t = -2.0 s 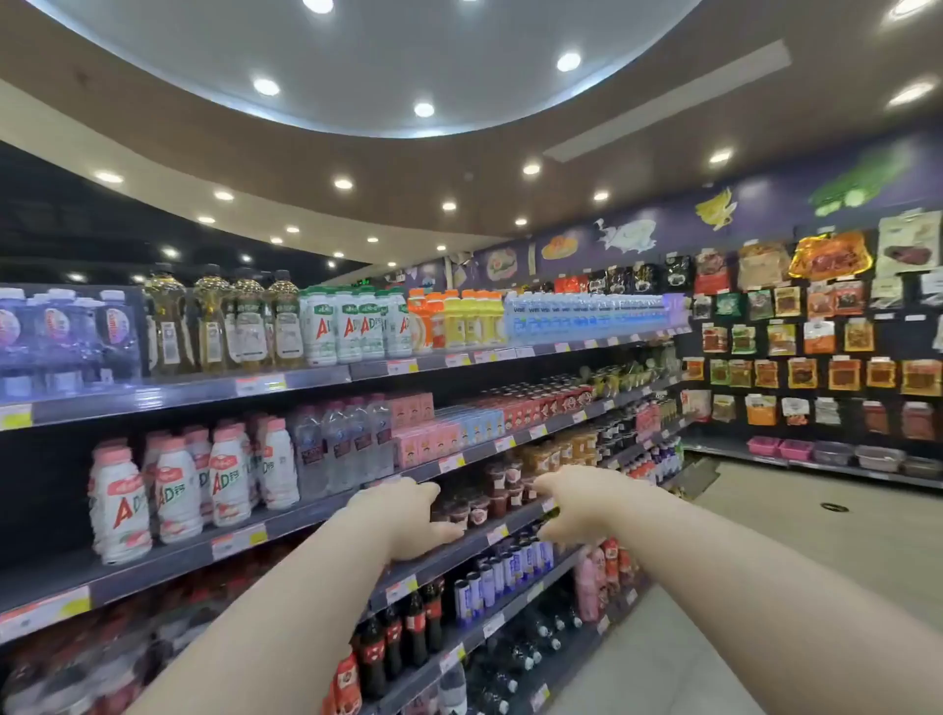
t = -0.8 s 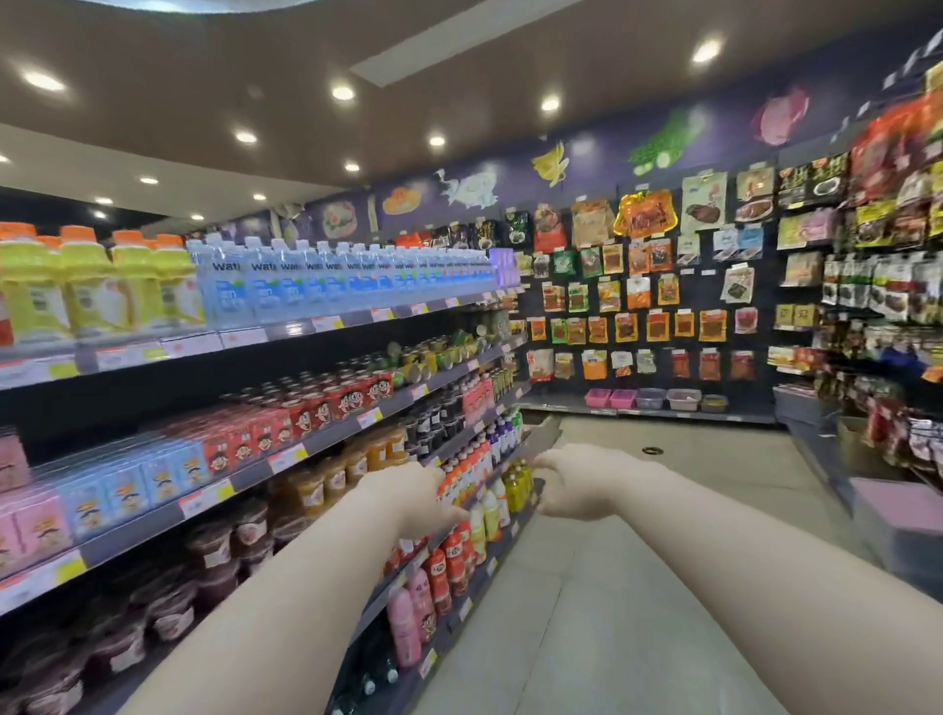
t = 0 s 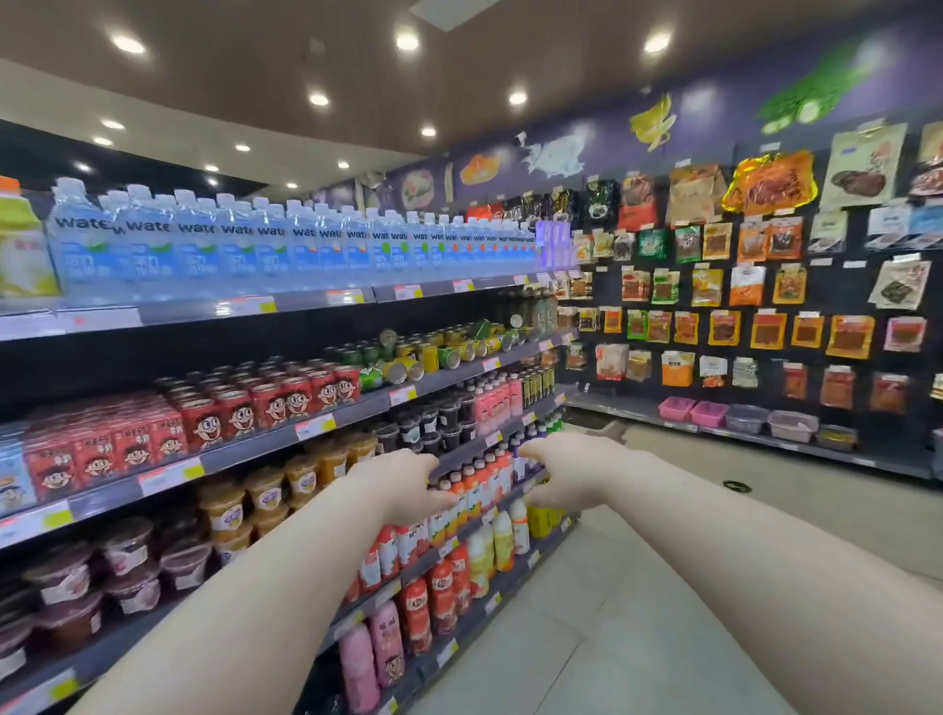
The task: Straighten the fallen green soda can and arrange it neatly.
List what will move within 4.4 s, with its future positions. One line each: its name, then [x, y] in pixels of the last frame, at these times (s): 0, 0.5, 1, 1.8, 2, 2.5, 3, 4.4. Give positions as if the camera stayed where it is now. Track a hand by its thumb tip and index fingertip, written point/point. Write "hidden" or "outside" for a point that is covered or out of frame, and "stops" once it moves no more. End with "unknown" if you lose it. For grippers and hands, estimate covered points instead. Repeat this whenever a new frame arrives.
left hand: [462, 491]/[437, 455] [492, 408]/[473, 391] [465, 389]/[446, 380] [409, 373]/[389, 361] [385, 371]/[366, 358] [363, 378]/[352, 373] [374, 374]/[356, 354] [391, 362]/[367, 363]
right hand: [525, 490]/[513, 443] [527, 399]/[518, 380] [493, 371]/[481, 354] [449, 367]/[435, 358] [420, 362]/[407, 353] [370, 390]/[356, 375] [373, 372]/[355, 359] [381, 352]/[380, 358]

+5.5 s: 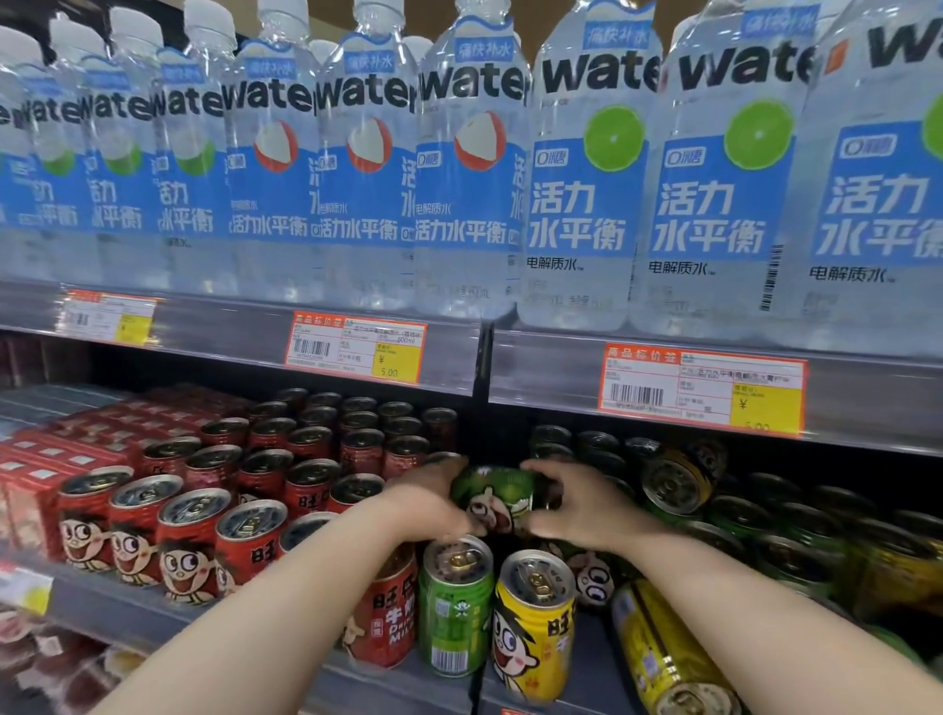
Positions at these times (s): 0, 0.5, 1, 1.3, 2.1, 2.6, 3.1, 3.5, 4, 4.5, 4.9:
green soda can: [589, 575] [589, 575] [581, 563] [583, 567] [554, 530] stops
yellow soda can: [670, 660] [670, 660] [670, 660] [670, 660] [670, 660] [630, 636] [618, 644] [626, 644] stops
yellow soda can: [684, 472] [684, 472] [684, 472] [684, 472] [684, 472] [684, 472] [684, 472] [675, 474] [638, 473] [628, 541] [627, 541]
left hand: [482, 524]/[471, 451] [518, 522]/[516, 439] [548, 503]/[538, 474] [575, 569]/[539, 507] [579, 568]/[551, 510] [615, 609]/[591, 516] [612, 580]/[593, 517] [652, 610]/[629, 535] [651, 609]/[602, 500] [653, 614]/[631, 534] [710, 654]/[672, 531]
right hand: [521, 522]/[510, 466] [536, 544]/[524, 492] [576, 603]/[573, 527] [589, 595]/[606, 541] [615, 579]/[624, 535] [617, 682]/[611, 559] [602, 634]/[586, 513] [671, 501]/[672, 426] [643, 429]/[642, 426] [645, 524]/[626, 523] [773, 667]/[776, 570]

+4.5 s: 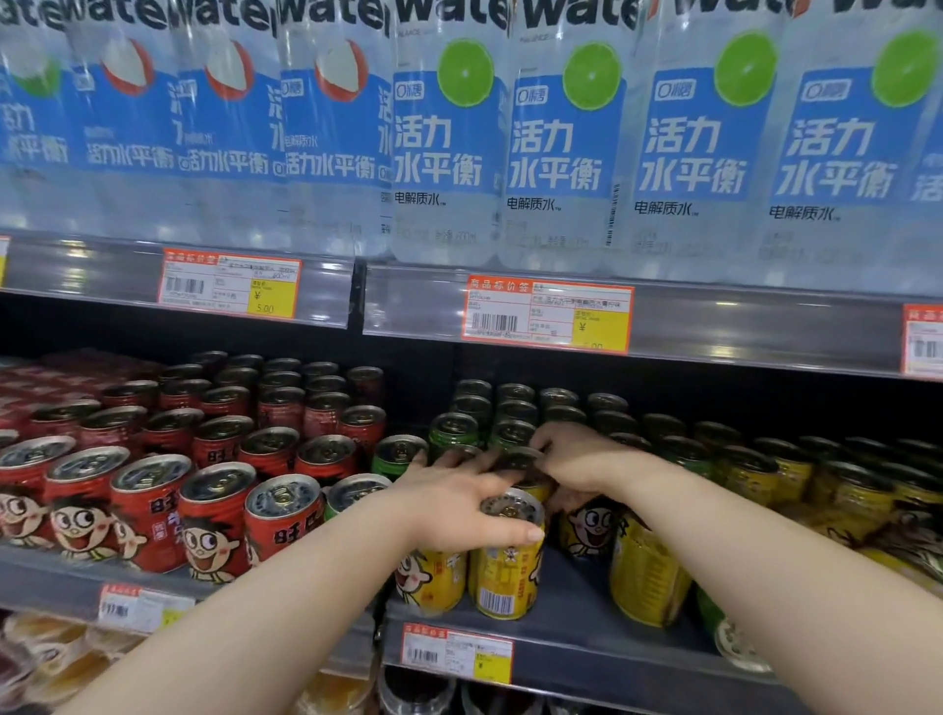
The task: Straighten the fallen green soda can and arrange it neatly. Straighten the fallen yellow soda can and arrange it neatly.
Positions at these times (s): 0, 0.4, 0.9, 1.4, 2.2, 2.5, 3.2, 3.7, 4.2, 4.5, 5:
yellow soda can: [650, 570] [660, 566] [605, 555] stops
green soda can: [734, 627] [734, 627] [734, 627] [719, 575] [676, 593] [666, 543] stops
yellow soda can: [841, 618] [841, 618] [841, 618] [841, 618] [810, 590] [798, 600] [822, 614] stops
yellow soda can: [914, 588] [914, 588] [914, 588] [914, 588] [914, 588] [914, 588] [914, 588] [914, 588] outside outside [869, 616]
yellow soda can: hidden hidden hidden hidden hidden [757, 532] [757, 532] [754, 524] [807, 524] stops
left hand: [536, 530]/[528, 467] [581, 558]/[563, 462] [647, 567]/[629, 467] [658, 584]/[639, 474] [716, 585]/[716, 500] [718, 590]/[719, 499] [799, 595]/[762, 501] [792, 589]/[762, 499] [822, 594]/[777, 485] [858, 621]/[804, 502] [918, 625]/[848, 507]
right hand: [540, 458]/[527, 459] [630, 563]/[647, 489] [686, 540]/[688, 507] [705, 532]/[698, 533] [794, 646]/[810, 539] [809, 614]/[807, 543] [788, 509]/[808, 480] [762, 522]/[760, 466] [921, 648]/[829, 545] [873, 580]/[856, 557] [909, 519]/[879, 517]

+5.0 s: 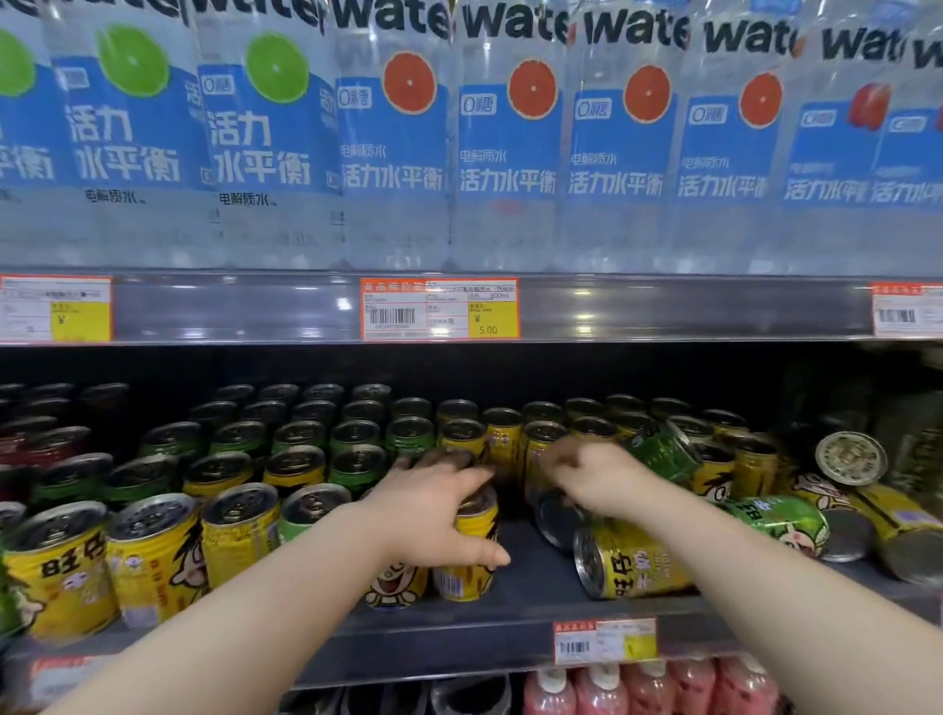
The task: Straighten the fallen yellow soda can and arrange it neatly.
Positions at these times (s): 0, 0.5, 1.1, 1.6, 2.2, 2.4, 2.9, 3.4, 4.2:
yellow soda can: [634, 559] [634, 559] [634, 559] [634, 559] [634, 559] [634, 559] [632, 536] [629, 534] [597, 542]
green soda can: [663, 453] [627, 469] [598, 440] [509, 508] [511, 488] stops
green soda can: [560, 519] [560, 519] [560, 519] [567, 511] [573, 504] [583, 485] [597, 464] stops
green soda can: [703, 541] [703, 541] [703, 541] [703, 541] [703, 541] [703, 541] [703, 541] [729, 552] [682, 527]
left hand: [509, 553]/[499, 461] [522, 555]/[515, 466] [517, 548]/[513, 458] [512, 549]/[513, 437] [511, 543]/[510, 454] [513, 544]/[510, 455] [623, 575]/[600, 488] [609, 545]/[615, 462] [592, 525]/[596, 456]
right hand: [543, 464]/[534, 465] [599, 433]/[631, 407] [575, 458]/[606, 387] [497, 525]/[487, 441] [555, 467]/[590, 448] [570, 485]/[579, 456] [640, 575]/[615, 495] [671, 573]/[625, 476] [636, 544]/[652, 495]

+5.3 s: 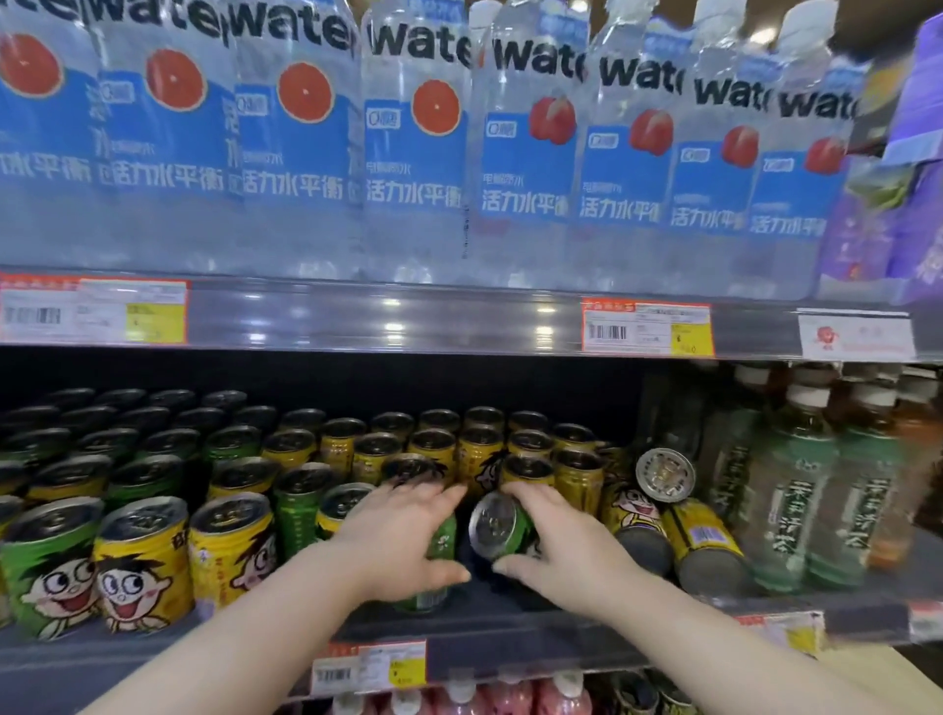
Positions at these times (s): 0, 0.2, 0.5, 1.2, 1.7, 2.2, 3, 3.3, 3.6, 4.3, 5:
green soda can: [430, 568] [449, 526] stops
green soda can: [505, 528] [513, 540] [500, 557] stops
green soda can: [665, 475] [665, 475] [665, 475] [644, 447] [569, 514] [557, 547] stops
yellow soda can: [639, 531] [639, 531] [639, 531] [639, 531] [639, 531] [639, 531] [631, 561] [618, 538] [610, 540] [597, 550] [597, 550]
yellow soda can: [704, 550] [704, 550] [704, 550] [704, 550] [704, 550] [704, 550] [704, 550] [704, 550] [704, 550] [687, 522] [695, 522]
left hand: [473, 562]/[471, 470] [483, 567]/[475, 467] [536, 551]/[520, 473] [534, 546]/[528, 473] [519, 549]/[506, 474] [572, 538]/[555, 455] [575, 516]/[553, 468] [576, 516]/[553, 468] [593, 499]/[562, 466] [589, 491]/[575, 464] [590, 493]/[576, 463]
right hand: [490, 555]/[496, 472] [488, 531]/[504, 475] [573, 487]/[550, 454] [628, 477]/[629, 408] [545, 497]/[548, 469] [586, 455]/[598, 455] [582, 527]/[598, 503] [586, 532]/[610, 499] [598, 506]/[605, 502] [624, 485]/[632, 465] [600, 456]/[617, 451]

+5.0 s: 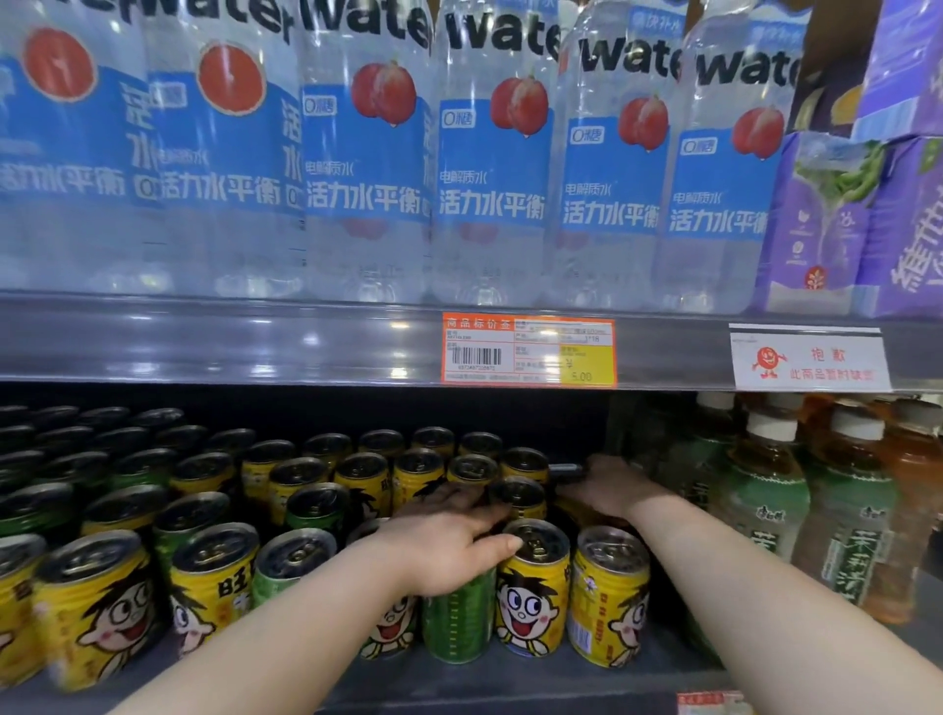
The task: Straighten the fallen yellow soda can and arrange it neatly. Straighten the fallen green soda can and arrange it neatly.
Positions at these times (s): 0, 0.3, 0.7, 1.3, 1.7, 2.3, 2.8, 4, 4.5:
green soda can: [293, 565] [293, 565] [293, 565] [293, 565] [297, 633] [307, 601] [301, 609] [281, 622] [266, 629]
green soda can: [458, 607] [458, 607] [458, 607] [458, 607] [450, 598] [441, 607] [441, 600] hidden [428, 572]
left hand: [516, 535]/[514, 496] [515, 535]/[511, 496] [518, 535]/[514, 495] [465, 476]/[475, 472] [368, 603]/[334, 503] [340, 614]/[293, 507] [340, 615]/[305, 511] [143, 605]/[107, 515] [140, 620]/[126, 510]
right hand: [550, 487]/[575, 479] [550, 498]/[578, 477] [554, 498]/[570, 450] [477, 532]/[470, 500] [422, 620]/[449, 503] [406, 620]/[438, 488] [409, 624]/[435, 493] [239, 648]/[292, 516] [237, 632]/[272, 512]

